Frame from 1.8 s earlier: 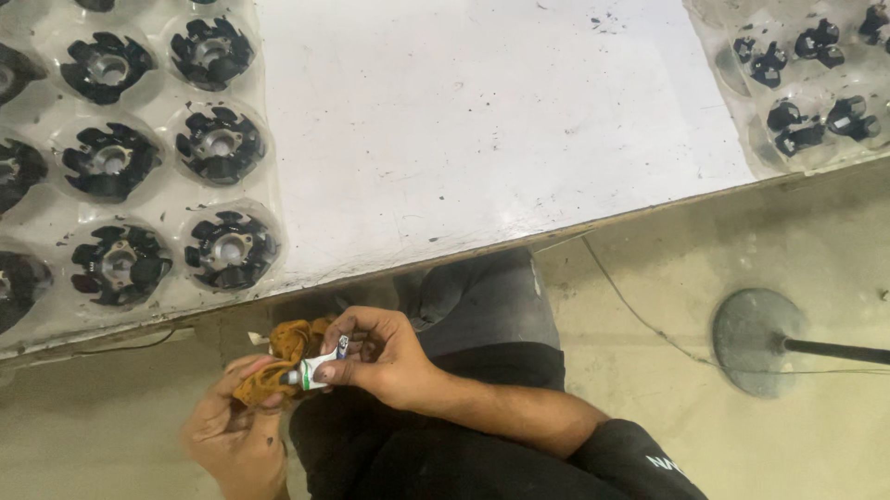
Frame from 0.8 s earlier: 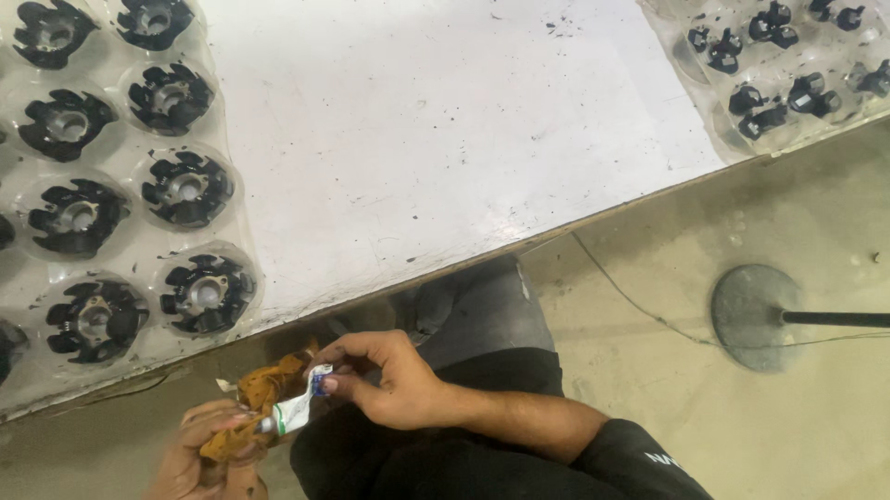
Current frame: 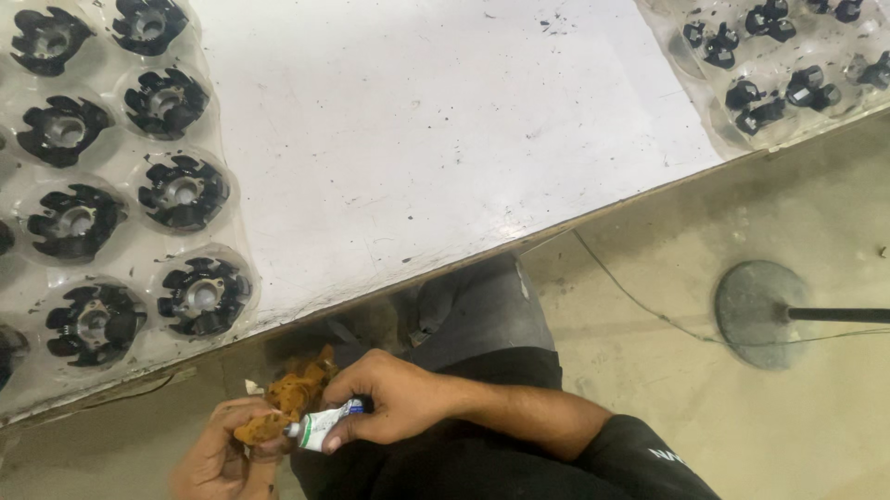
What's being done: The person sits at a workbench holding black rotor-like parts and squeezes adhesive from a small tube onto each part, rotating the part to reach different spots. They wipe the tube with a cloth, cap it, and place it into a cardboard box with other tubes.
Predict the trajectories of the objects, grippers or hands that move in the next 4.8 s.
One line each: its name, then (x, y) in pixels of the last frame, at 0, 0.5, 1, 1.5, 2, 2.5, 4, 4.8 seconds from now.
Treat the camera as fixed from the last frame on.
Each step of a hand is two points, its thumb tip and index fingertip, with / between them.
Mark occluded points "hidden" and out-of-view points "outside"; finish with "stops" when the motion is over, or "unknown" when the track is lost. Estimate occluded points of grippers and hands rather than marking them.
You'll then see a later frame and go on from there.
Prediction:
small adhesive tube: (323, 426) (321, 420) (316, 425) (318, 421) (313, 419) (323, 408) (323, 408) (356, 421)
stained orange cloth: (288, 399) (283, 398) (278, 407) (276, 405) (267, 408) (284, 387) (247, 406) (274, 415)
left hand: (272, 431)/(268, 412) (271, 443)/(262, 419) (253, 467)/(263, 427) (251, 441)/(239, 417) (262, 453)/(251, 428) (272, 415)/(265, 408) (258, 416)/(242, 405) (281, 425)/(266, 412)
right hand: (335, 446)/(324, 424) (325, 437)/(319, 433) (324, 424)/(322, 426) (326, 442)/(318, 430) (323, 441)/(309, 418) (339, 413)/(353, 404) (357, 410)/(332, 428) (387, 452)/(360, 422)

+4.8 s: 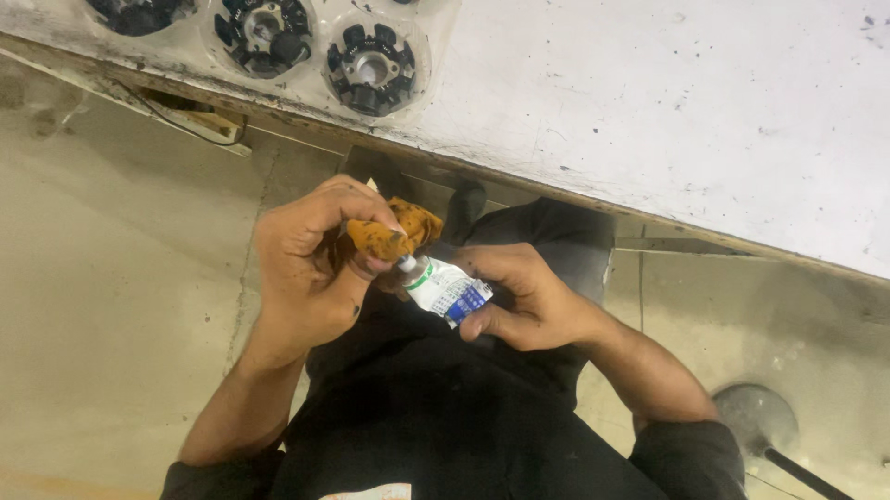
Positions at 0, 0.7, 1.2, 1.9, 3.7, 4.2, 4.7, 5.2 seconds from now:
small adhesive tube: (444, 287) (437, 286) (432, 281) (446, 259) (587, 132) (569, 148) (602, 139) (538, 224)
black stator with metal hub: outside outside outside outside outside outside outside (356, 107)
left hand: (389, 245)/(393, 225) (396, 247)/(390, 230) (386, 261)/(401, 246) (380, 257)/(409, 240) unknown
right hand: (458, 332)/(444, 291) (451, 331)/(476, 286) (459, 302)/(446, 299) (460, 258)/(446, 246) (585, 144)/(597, 124) (564, 155)/(592, 137) (591, 152)/(624, 132) (528, 244)/(568, 221)

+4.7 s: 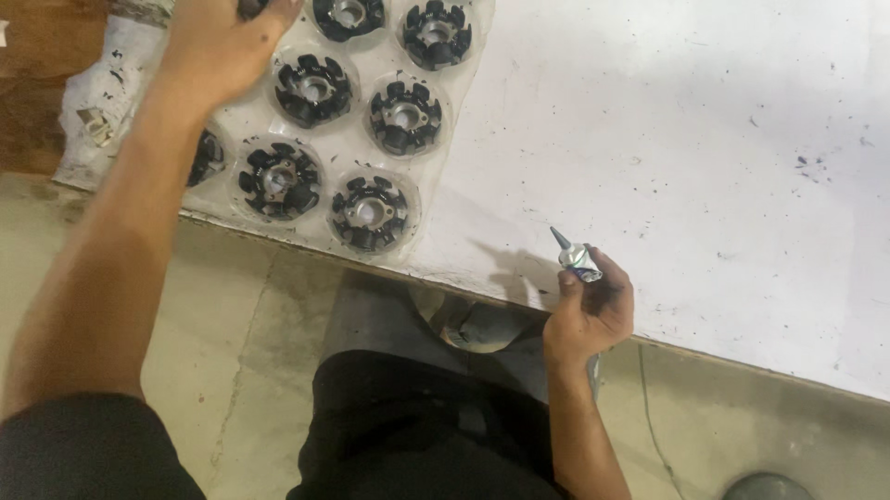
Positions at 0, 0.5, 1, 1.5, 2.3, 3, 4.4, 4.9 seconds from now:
small adhesive tube: (577, 260) (516, 353) (495, 391) (500, 395) (500, 397) (500, 394) (557, 281) (543, 281)
black stator with metal hub: (253, 7) (366, 285) (426, 337) (433, 344) (421, 337) (434, 330) hidden hidden
left hand: (285, 22)/(275, 4) (323, 333)/(343, 224) (376, 387)/(424, 326) (396, 381)/(437, 325) (344, 355)/(393, 307) (366, 314)/(418, 284) unknown
right hand: (568, 270)/(595, 256) (507, 372)/(542, 352) (493, 391)/(520, 394) (495, 398)/(522, 404) (500, 391)/(515, 407) (491, 385)/(511, 412) (546, 285)/(570, 283) (535, 286)/(550, 293)

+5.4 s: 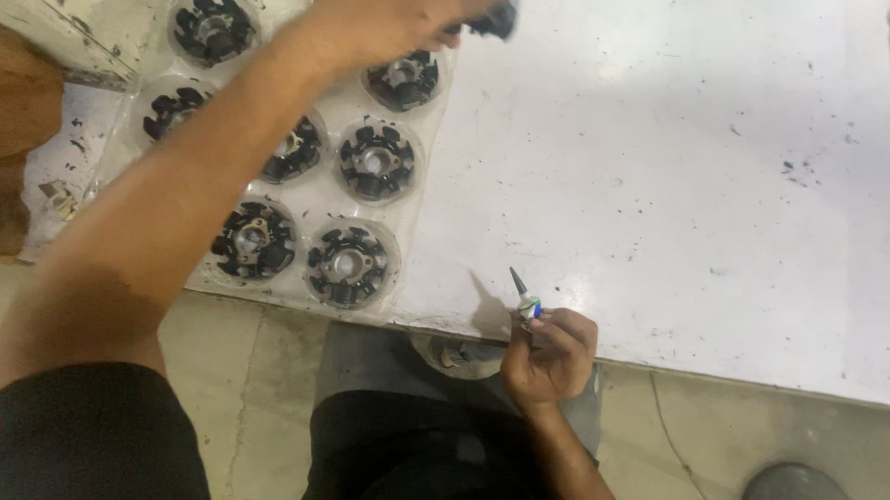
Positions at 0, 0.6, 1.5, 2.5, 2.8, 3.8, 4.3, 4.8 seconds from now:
small adhesive tube: (528, 306) (586, 364) (523, 475) (521, 470) (520, 466) (557, 329) (524, 312) (521, 320)
black stator with metal hub: (484, 17) (467, 147) (433, 471) (424, 410) (431, 405) hidden hidden hidden
left hand: (460, 94)/(481, 23) (468, 153)/(483, 106) outside/(474, 422) (374, 402)/(420, 356) (377, 388)/(431, 353) unknown
right hand: (524, 314)/(538, 321) (566, 383)/(614, 380) (524, 483)/outside (522, 466)/outside (525, 465)/outside (558, 344)/(585, 341) (513, 318)/(536, 323) (518, 322)/(535, 329)

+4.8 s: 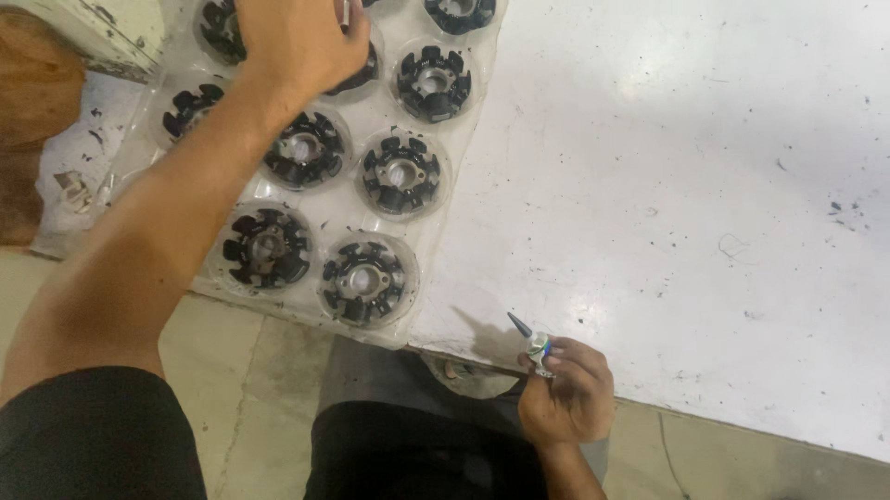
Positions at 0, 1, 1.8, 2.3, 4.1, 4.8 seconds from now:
small adhesive tube: (538, 347) (533, 435) outside outside outside (562, 417)
black stator with metal hub: (350, 58) (367, 405) outside outside (430, 466) hidden
left hand: (361, 12)/(331, 14) (316, 357)/(364, 289) outside/(442, 485) outside/(453, 475) (389, 400)/(445, 386) unknown
right hand: (534, 348)/(553, 359) (516, 448)/(553, 446) outside outside outside (561, 427)/(595, 422)

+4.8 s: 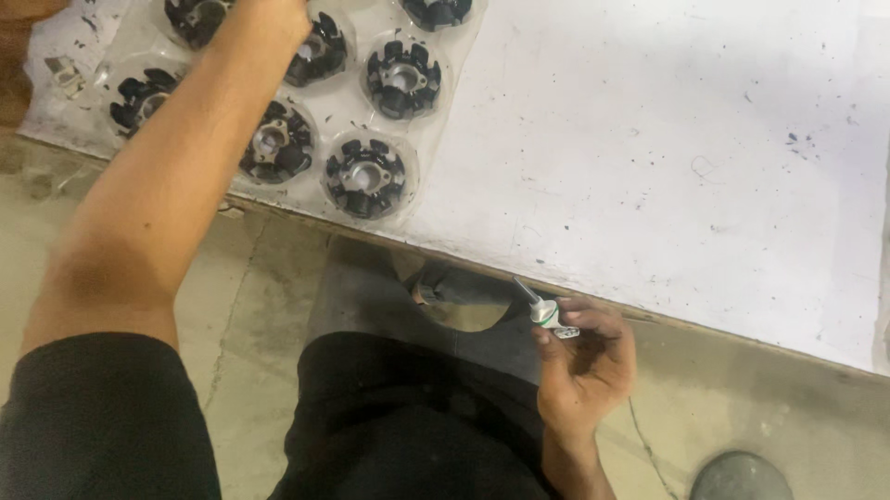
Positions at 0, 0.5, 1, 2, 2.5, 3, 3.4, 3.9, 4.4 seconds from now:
small adhesive tube: (547, 314) (555, 243) (557, 246) (535, 334) (511, 384) (508, 385) (509, 386) (527, 388) (523, 377)
black stator with metal hub: (439, 7) (439, 7) (439, 7) (433, 292) (449, 328) (452, 335) (452, 317) (444, 309) (454, 309)
right hand: (545, 324)/(576, 315) (557, 246)/(572, 241) (561, 254)/(567, 251) (549, 362)/(545, 330) (491, 395)/(527, 392) (500, 387)/(526, 390) (505, 387)/(523, 390) (508, 392)/(544, 395) (516, 375)/(541, 385)

